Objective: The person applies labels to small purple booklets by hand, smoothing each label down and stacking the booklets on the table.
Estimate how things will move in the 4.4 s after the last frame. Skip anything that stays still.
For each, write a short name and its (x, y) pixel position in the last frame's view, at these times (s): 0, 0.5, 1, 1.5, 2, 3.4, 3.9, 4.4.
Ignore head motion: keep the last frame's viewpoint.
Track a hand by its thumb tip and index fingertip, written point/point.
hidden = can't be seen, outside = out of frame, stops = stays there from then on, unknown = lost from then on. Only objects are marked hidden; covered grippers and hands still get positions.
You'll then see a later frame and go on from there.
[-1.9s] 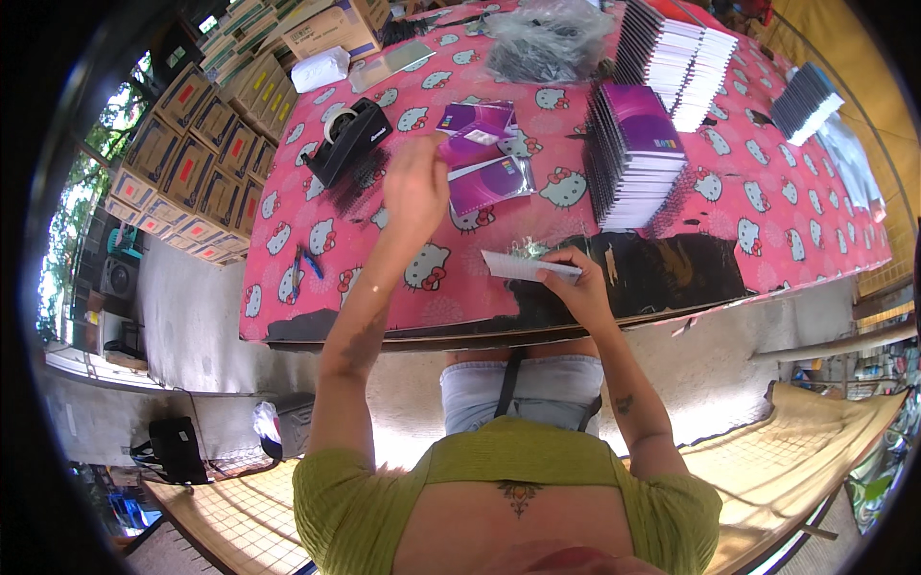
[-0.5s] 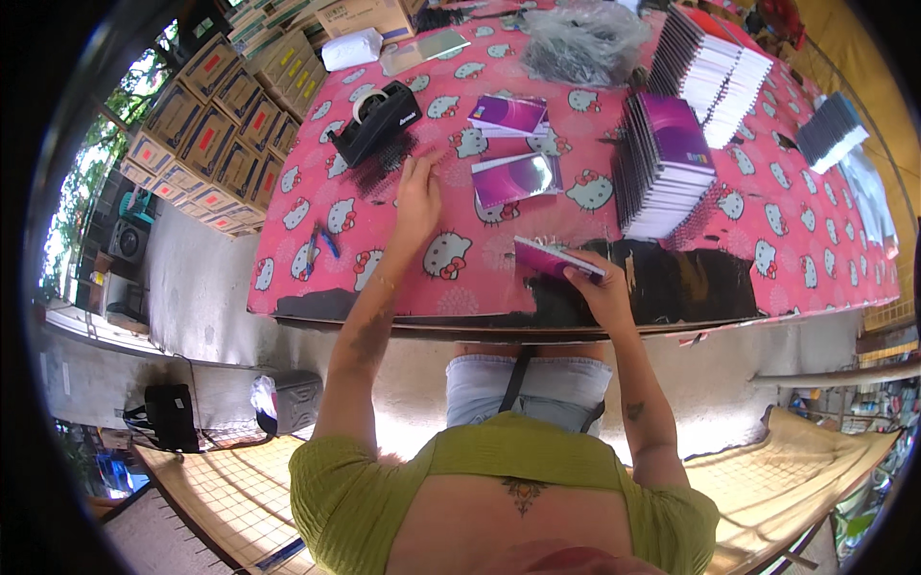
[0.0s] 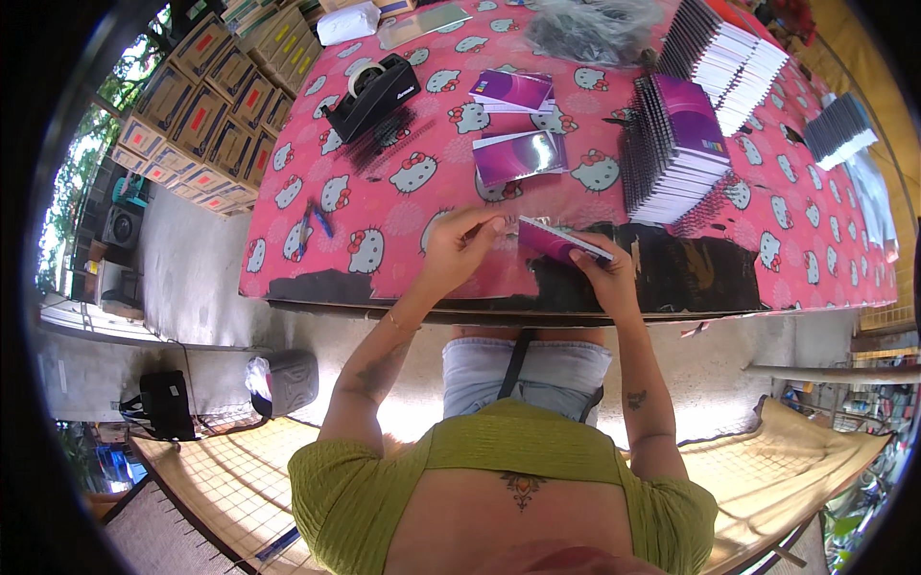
purple booklet: (561, 243) (561, 241) (562, 245) (565, 253) (577, 265) (565, 254) (546, 236) (567, 254)
black spiral coil: (497, 230) (500, 227) (518, 221) (537, 226) (567, 235) (549, 235) (548, 220) hidden
left hand: (501, 226)/(506, 216) (505, 222)/(507, 215) (520, 226)/(524, 205) (538, 240)/(531, 221) (569, 273)/(551, 198) (575, 296)/(570, 233) (583, 290)/(577, 225) (576, 250)/(577, 238)

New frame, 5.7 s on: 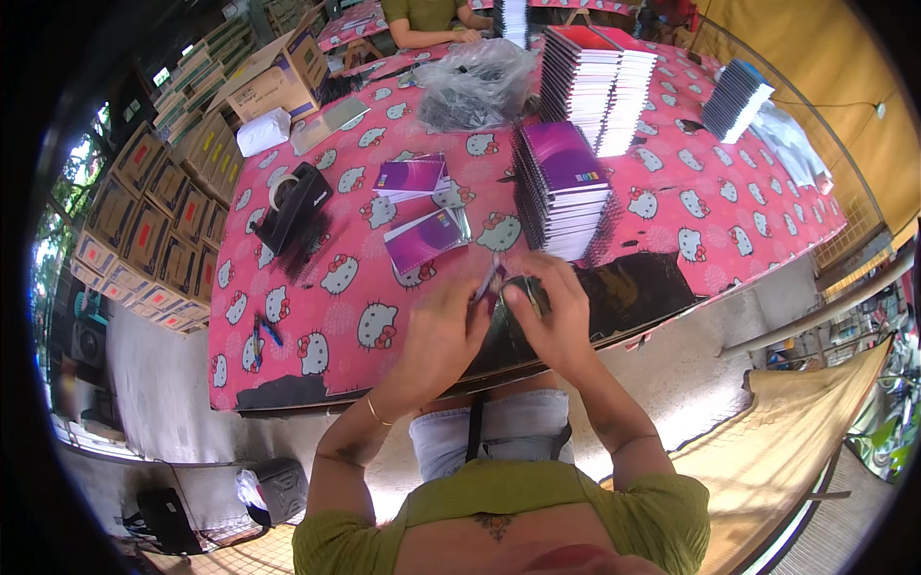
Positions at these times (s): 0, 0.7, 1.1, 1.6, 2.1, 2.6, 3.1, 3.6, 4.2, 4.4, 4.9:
purple booklet: (486, 282) (569, 151) (566, 150) (565, 158) stops
purple booklet: (426, 239) (426, 239) (426, 239) (426, 239) (419, 239) (421, 239) (427, 235) (443, 301) (458, 293) stops
black spiral coil: hidden hidden hidden hidden hidden hidden hidden hidden (372, 247) (409, 294) (417, 286)
left hand: (490, 308)/(485, 291) (567, 132)/(563, 118) (527, 118)/(526, 112) (430, 262)/(434, 238) (426, 247)/(430, 235) (433, 250)/(431, 236) (431, 239)/(430, 227) (449, 292)/(448, 263) (382, 261)/(384, 240) (415, 297)/(415, 283) (422, 291)/(419, 276)
right hand: (511, 302)/(522, 268) (603, 149)/(610, 125) (543, 183)/(545, 168) (479, 293)/(472, 271) (485, 314)/(479, 295) (476, 270)/(478, 249) (464, 229)/(463, 206) (478, 293)/(483, 263) (486, 293)/(483, 281) stops

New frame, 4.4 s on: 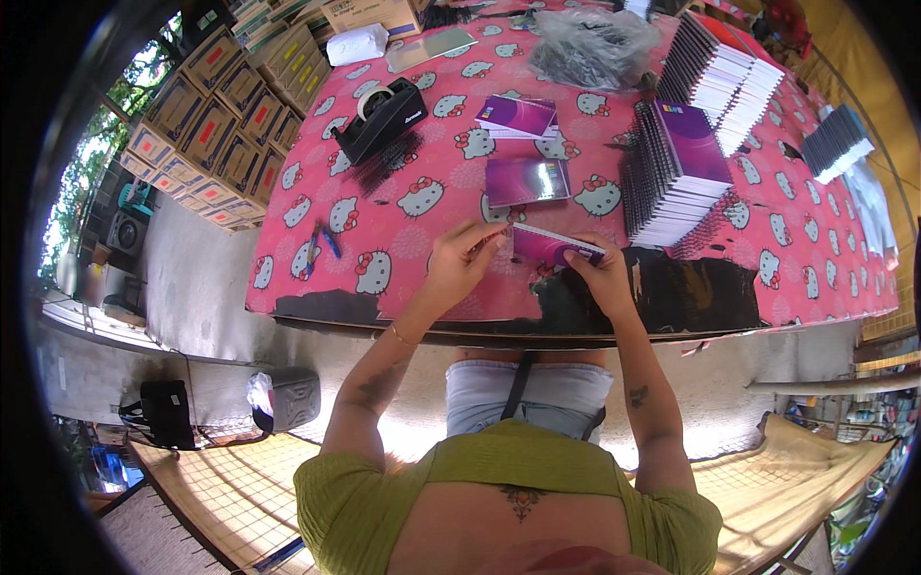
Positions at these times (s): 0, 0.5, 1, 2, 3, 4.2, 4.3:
purple booklet: (555, 246) (555, 248) (553, 256) (569, 269) (554, 264) (567, 281) (568, 282)
black spiral coil: (492, 234) (503, 228) (518, 232) (553, 246) (548, 253) (568, 268) (569, 270)
left hand: (498, 239)/(501, 225) (507, 235)/(508, 218) (518, 239)/(516, 224) (564, 288)/(540, 215) (560, 305)/(552, 257) (563, 277)/(561, 263) (561, 277)/(559, 263)
right hand: (565, 255)/(565, 241) (565, 256)/(565, 245) (569, 260)/(570, 249) (567, 269)/(569, 254) (555, 276)/(552, 256) (589, 278)/(587, 272) (587, 278)/(587, 271)

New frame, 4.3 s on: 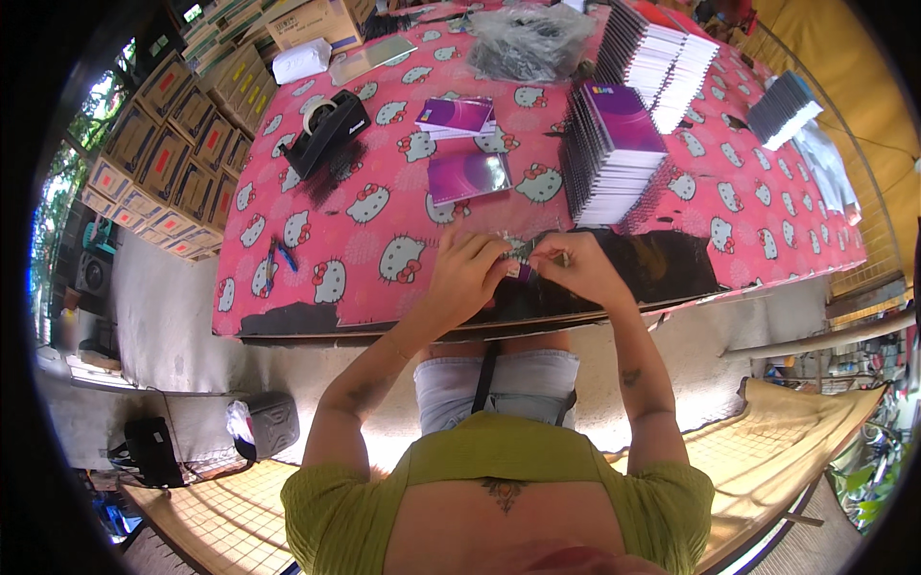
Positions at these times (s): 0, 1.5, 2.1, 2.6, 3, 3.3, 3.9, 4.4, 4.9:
purple booklet: (518, 269) (624, 118) stops
purple booklet: (469, 177) (506, 209) (502, 248) (501, 246) (502, 245) (502, 245) (500, 251) (497, 256) (494, 257)
black spiral coil: (518, 257) (597, 117) stops
black spiral coil: hidden hidden (321, 167) (436, 239) (436, 238) (442, 239) (441, 237) (441, 242) (439, 248)
left hand: (510, 264)/(507, 251) (491, 222)/(500, 198) (335, 162)/(327, 158) (445, 237)/(446, 223) (443, 234)/(444, 231) (452, 238)/(452, 231) (457, 241)/(457, 229) (457, 251)/(462, 237) (453, 256)/(456, 238)
right hand: (536, 263)/(535, 256) (541, 246)/(554, 204) (518, 251)/(525, 236) (518, 252)/(513, 236) (519, 252)/(513, 235) (517, 251)/(515, 235) (517, 256)/(513, 241) (516, 262)/(511, 247) (518, 254)/(525, 219)

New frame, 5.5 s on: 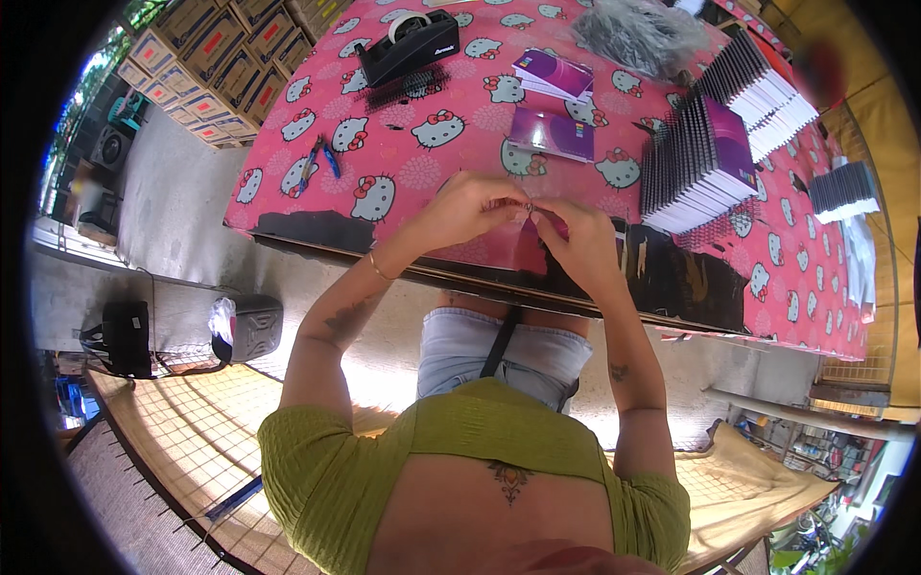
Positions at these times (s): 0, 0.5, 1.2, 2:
black spiral coil: (511, 204) (525, 208) (533, 204) (538, 197)
left hand: (518, 215)/(524, 202) (530, 218)/(534, 204) (535, 218)/(540, 200) (540, 208)/(551, 182)
right hand: (541, 219)/(541, 204) (561, 232)/(563, 216) (579, 246)/(580, 219) (576, 238)/(574, 218)

